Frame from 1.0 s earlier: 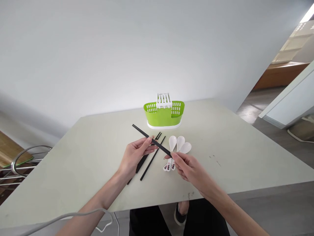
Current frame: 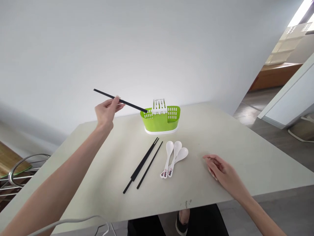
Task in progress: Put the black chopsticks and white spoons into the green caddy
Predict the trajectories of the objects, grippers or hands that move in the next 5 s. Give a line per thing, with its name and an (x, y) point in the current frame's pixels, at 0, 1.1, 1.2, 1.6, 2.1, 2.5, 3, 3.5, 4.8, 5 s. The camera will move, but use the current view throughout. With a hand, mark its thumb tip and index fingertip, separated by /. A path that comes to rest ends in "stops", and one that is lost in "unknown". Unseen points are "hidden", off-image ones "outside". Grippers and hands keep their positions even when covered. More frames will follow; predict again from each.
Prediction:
pair of black chopsticks: (121, 101) (139, 106) (139, 107) (140, 108) (138, 109) stops
pair of black chopsticks: (142, 164) (142, 164) (142, 164) (142, 164) (142, 164) (142, 164) (142, 164) (139, 164) (123, 125) (123, 128)
left hand: (120, 96)/(120, 101) (140, 104)/(138, 107) (140, 105)/(139, 109) (141, 108)/(140, 111) (140, 108)/(138, 111) (141, 110)/(138, 113) (144, 147)/(140, 149) (144, 159)/(142, 158) (129, 129)/(124, 130) (127, 131)/(124, 132)

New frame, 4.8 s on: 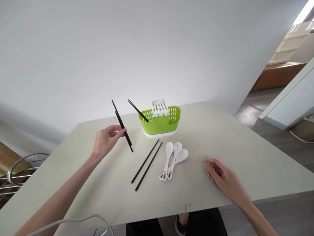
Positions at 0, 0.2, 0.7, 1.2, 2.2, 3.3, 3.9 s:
pair of black chopsticks: (122, 126) (122, 128) (119, 137) (119, 139) (115, 131) (134, 109) (139, 110)
left hand: (128, 130)/(124, 131) (126, 131)/(124, 133) (125, 143)/(121, 142) (127, 144)/(125, 142) (121, 131)/(119, 133) (138, 111)/(133, 112) (141, 111)/(134, 111)

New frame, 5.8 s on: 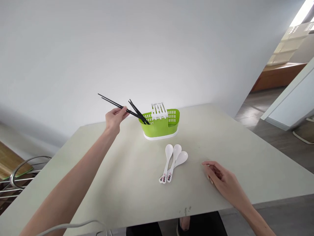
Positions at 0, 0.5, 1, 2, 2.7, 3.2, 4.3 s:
pair of black chopsticks: (121, 107) (137, 112) (138, 114) stops
white spoon: (167, 162) (167, 162) (167, 162) (144, 159) (127, 116) (136, 117) (141, 121)
left hand: (128, 107)/(125, 109) (142, 117)/(137, 117) (139, 117)/(133, 116) (146, 162)/(142, 164) (132, 113)/(128, 117) (142, 118)/(137, 120) (142, 117)/(136, 124)

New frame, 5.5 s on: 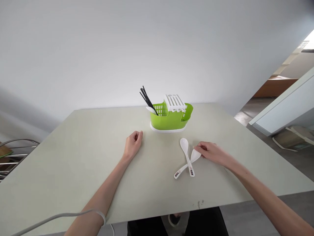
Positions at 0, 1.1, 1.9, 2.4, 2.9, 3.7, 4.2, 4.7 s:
white spoon: (189, 163) (194, 186) (190, 144) (158, 104) (150, 108) stops
white spoon: (187, 156) (193, 167) (167, 155) (159, 157) (159, 157) (155, 150) (157, 144) (171, 94)
left hand: (143, 132)/(140, 140) (199, 171)/(199, 159) (166, 156)/(174, 146) (157, 155)/(167, 148) (157, 155)/(167, 149) (157, 149)/(154, 152) (159, 144)/(157, 149) (148, 135)/(151, 141)
right hand: (194, 148)/(201, 155) (196, 167)/(207, 168) (198, 121)/(204, 131) (161, 92)/(166, 94) (152, 109)/(155, 112) (174, 134)/(172, 136) (164, 134)/(164, 138) (180, 88)/(179, 90)

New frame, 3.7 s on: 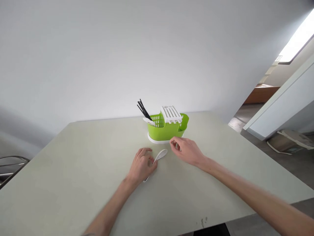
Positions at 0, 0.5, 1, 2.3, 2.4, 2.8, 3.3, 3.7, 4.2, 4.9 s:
white spoon: (156, 162) (157, 156) (170, 108) (202, 114) stops
green utensil caddy: (167, 128) (167, 128) (167, 128) (166, 128) (167, 128) (172, 127) (193, 120) (200, 120) (204, 117) (204, 117)
left hand: (157, 161)/(154, 164) (159, 156)/(157, 161) (148, 147)/(151, 153) (153, 152)/(154, 157) (153, 152)/(154, 157) (153, 152)/(154, 158) (153, 152)/(154, 158) (154, 153)/(155, 158) (155, 152)/(155, 157) (156, 151)/(155, 158)
right hand: (174, 145)/(172, 147) (164, 146)/(163, 150) (177, 102)/(176, 103) (165, 130)/(161, 113) (166, 131)/(162, 114) (173, 129)/(170, 113) (199, 122)/(196, 107) (208, 122)/(205, 107) (185, 149)/(182, 151) (184, 147)/(181, 149)

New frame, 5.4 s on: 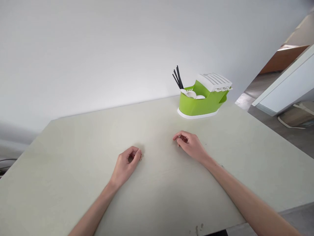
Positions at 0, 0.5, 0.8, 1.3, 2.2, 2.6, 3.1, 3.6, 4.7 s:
pair of black chopsticks: (180, 81) (180, 81) (180, 81) (180, 81) (180, 81) (180, 81) (180, 81) (180, 81) (72, 79)
pair of black chopsticks: (180, 80) (180, 80) (180, 80) (180, 80) (180, 80) (180, 80) (180, 80) (180, 80) (72, 78)
pair of black chopsticks: (178, 83) (178, 83) (178, 83) (178, 83) (178, 83) (178, 83) (178, 83) (178, 83) (72, 82)
green utensil caddy: (203, 100) (203, 100) (203, 100) (203, 100) (203, 100) (200, 103) (177, 113) (156, 128) (156, 125)
left hand: (141, 151)/(140, 159) (140, 152)/(137, 160) (139, 152)/(137, 160) (137, 147)/(139, 153) (137, 149)/(137, 156) (138, 152)/(135, 158) (138, 151)/(135, 158) (112, 141)/(119, 145) (1, 48)/(26, 54)
right hand: (178, 139)/(174, 142) (178, 140)/(174, 142) (178, 140)/(174, 142) (178, 140)/(174, 141) (207, 119)/(213, 109) (207, 119)/(214, 102) (187, 132)/(189, 116) (173, 147)/(168, 129) (199, 150)/(194, 145)

